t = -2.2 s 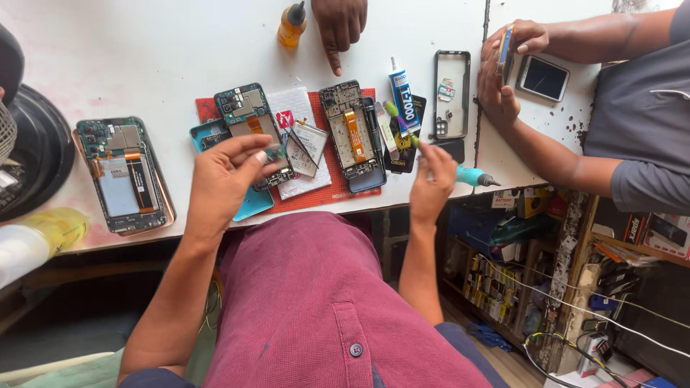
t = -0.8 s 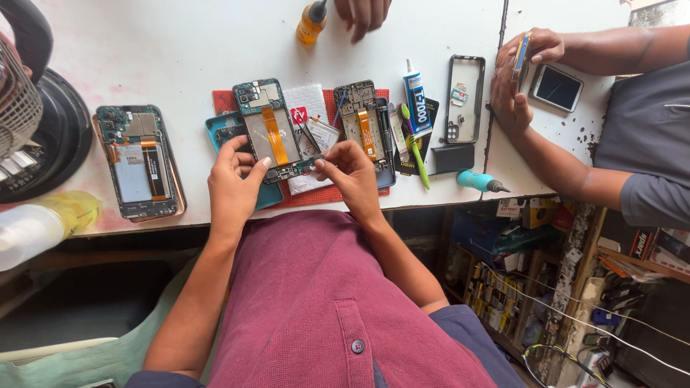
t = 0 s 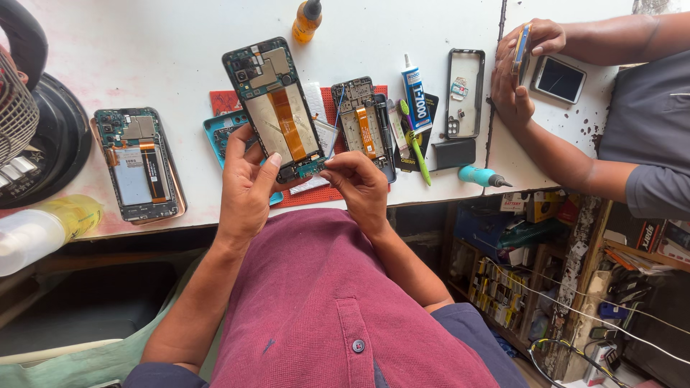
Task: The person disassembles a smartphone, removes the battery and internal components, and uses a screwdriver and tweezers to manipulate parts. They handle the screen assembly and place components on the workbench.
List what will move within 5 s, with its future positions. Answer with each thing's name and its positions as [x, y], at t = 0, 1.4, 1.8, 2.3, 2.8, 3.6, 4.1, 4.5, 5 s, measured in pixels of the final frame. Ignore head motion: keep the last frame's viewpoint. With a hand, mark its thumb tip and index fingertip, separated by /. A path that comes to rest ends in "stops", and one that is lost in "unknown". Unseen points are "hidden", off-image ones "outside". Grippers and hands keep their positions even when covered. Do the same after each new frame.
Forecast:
opened phone chassis with orange flex cable and green boards: [274, 110] [282, 108] [286, 109] [291, 110] [294, 106] [307, 105] stops
left hand: [276, 155]/[263, 122] [279, 149]/[269, 117] [281, 150]/[270, 115] [287, 153]/[277, 115] [303, 173]/[274, 114] [322, 172]/[289, 113] stops
right hand: [326, 175]/[329, 163] [320, 173]/[323, 162] [326, 173]/[316, 165] [327, 176]/[317, 168] [346, 162]/[353, 142] [340, 169]/[343, 148] [354, 159]/[354, 146] [346, 158]/[348, 146] [347, 165]/[354, 144]

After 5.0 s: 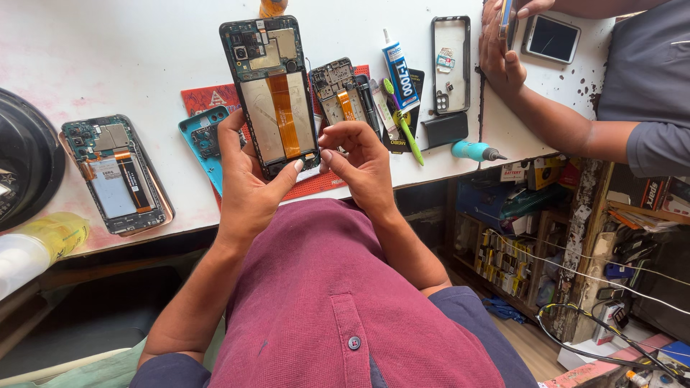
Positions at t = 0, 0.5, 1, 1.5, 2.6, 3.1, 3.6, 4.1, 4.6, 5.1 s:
opened phone chassis with orange flex cable and green boards: [270, 96] [288, 100] [294, 103] [293, 104] [302, 107] [294, 94] [295, 94] [295, 94] [301, 100] [310, 107]
left hand: [297, 162]/[253, 110] [305, 164]/[265, 116] [305, 166]/[273, 113] [305, 164]/[274, 109] [310, 170]/[280, 111] [309, 161]/[273, 103] [310, 163]/[271, 103] [310, 163]/[274, 104] [313, 166]/[281, 108] [317, 170]/[289, 112]
right hand: [324, 156]/[329, 133] [325, 155]/[333, 128] [328, 158]/[325, 136] [325, 154]/[323, 140] [339, 145]/[349, 97] [333, 147]/[342, 108] [334, 148]/[342, 110] [332, 147]/[342, 108] [336, 140]/[346, 105] [342, 129]/[342, 104]

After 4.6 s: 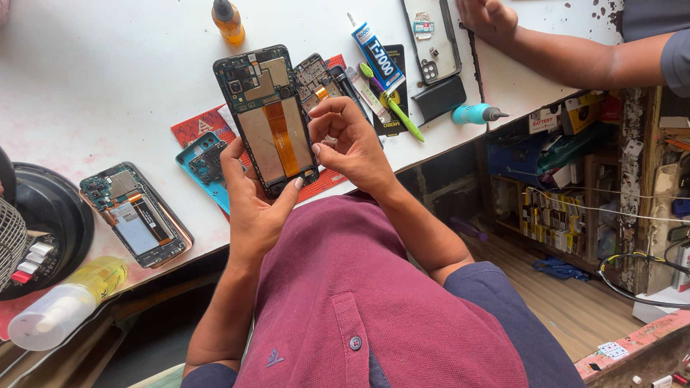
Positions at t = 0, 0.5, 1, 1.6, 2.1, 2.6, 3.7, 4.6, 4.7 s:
opened phone chassis with orange flex cable and green boards: [267, 121] [279, 125] [288, 132] [298, 138] [302, 141] [306, 143] [311, 152] [293, 211] [294, 211]
left hand: [297, 181]/[251, 133] [301, 184]/[259, 135] [310, 188]/[269, 142] [314, 193]/[279, 148] [311, 195]/[280, 150] [310, 197]/[281, 152] [310, 201]/[281, 164] [302, 199]/[284, 169] [304, 199]/[282, 168]
right hand: [313, 150]/[314, 113] [318, 137]/[311, 112] [326, 123]/[319, 108] [333, 115]/[328, 114] [341, 115]/[333, 110] [343, 118]/[337, 114] [346, 131]/[344, 124] [322, 200]/[317, 189] [321, 201]/[318, 191]

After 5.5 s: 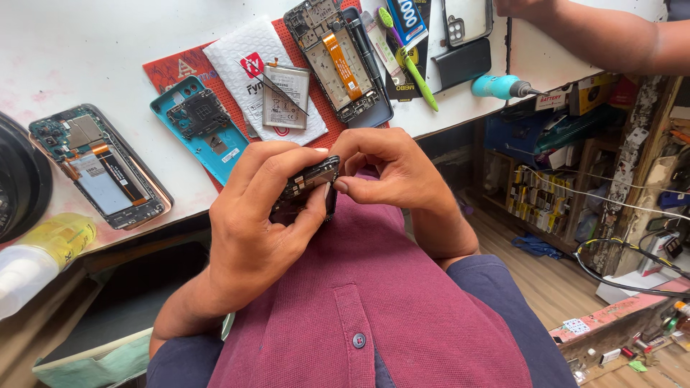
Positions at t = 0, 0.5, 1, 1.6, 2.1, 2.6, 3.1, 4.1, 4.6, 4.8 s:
opened phone chassis with orange flex cable and green boards: [307, 188] [312, 192] [310, 192] [311, 191] [304, 185] [290, 178] [279, 175] [240, 149] [304, 163] [310, 169]
left hand: [323, 187]/[317, 152] [322, 190]/[322, 158] [323, 188]/[314, 159] [327, 185]/[315, 157] [319, 178]/[307, 148] [302, 163]/[289, 124] [272, 137]/[271, 106] [176, 130]/[167, 105] [273, 176]/[265, 132] [275, 148]/[265, 104]
right hand: [340, 187]/[330, 170] [345, 193]/[334, 175] [342, 196]/[334, 179] [343, 192]/[333, 175] [337, 181]/[331, 169] [325, 162]/[320, 150] [314, 169]/[302, 146] [319, 158]/[301, 135] [307, 100]/[298, 92] [306, 116]/[296, 108]

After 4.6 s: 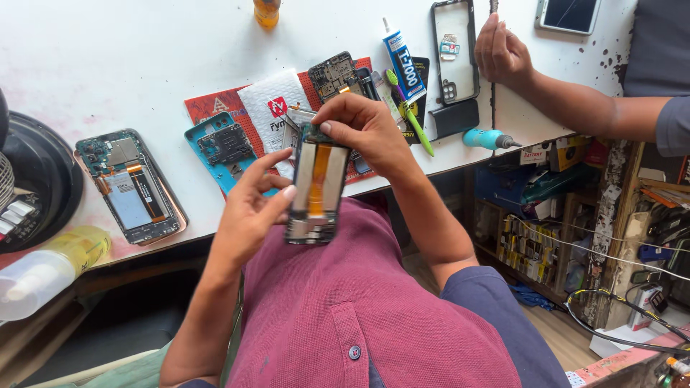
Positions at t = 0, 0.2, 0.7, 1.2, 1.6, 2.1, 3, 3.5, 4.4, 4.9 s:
opened phone chassis with orange flex cable and green boards: [318, 185] [323, 190] [325, 198] [327, 201] [330, 201] [328, 199] [222, 218] [214, 232] [236, 210] [198, 217]
metal tweezers: [291, 123] [291, 123] [291, 123] [291, 123] [291, 123] [291, 123] [294, 119] [285, 72] stops
left hand: [290, 195]/[285, 156] [294, 169]/[289, 133] [303, 165]/[305, 146] [306, 170]/[310, 145] [313, 173]/[316, 146] [306, 169]/[305, 147] [176, 195]/[172, 177] [168, 210]/[164, 192] [194, 179]/[192, 164] [145, 197]/[142, 179]
right hand: [325, 131]/[317, 124] [323, 145]/[315, 137] [325, 165]/[317, 150] [323, 172]/[323, 154] [328, 172]/[330, 152] [331, 162]/[332, 136] [290, 159]/[285, 136] [234, 172]/[216, 158] [396, 145]/[395, 133] [459, 123]/[408, 116]

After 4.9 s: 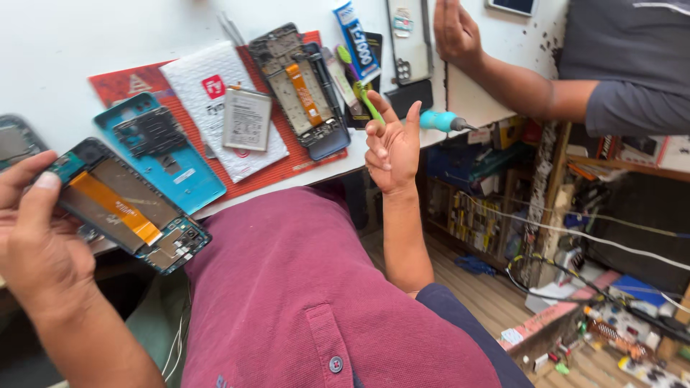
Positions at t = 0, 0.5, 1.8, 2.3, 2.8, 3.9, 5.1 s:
opened phone chassis with orange flex cable and green boards: [127, 206] [127, 252] [145, 280] [159, 282] [171, 287] [182, 227] [187, 225]
silver phone battery: [247, 119] [241, 113] [231, 108] [230, 134] [237, 116] stops
black plastic motherboard cover: [150, 134] [150, 134] [150, 134] [150, 134] [119, 122] [169, 153] [169, 153]
left hand: [49, 182]/[43, 159] [50, 245]/[42, 224] [76, 272]/[66, 251] [91, 270]/[83, 250] [107, 272]/[100, 256] [121, 201]/[115, 180] [121, 192]/[123, 172]
right hand: [422, 104]/[371, 94] [237, 149]/[230, 88] [229, 147]/[215, 69] [226, 178]/[210, 109] [151, 143]/[97, 102] [302, 132]/[303, 112] [372, 106]/[376, 93]

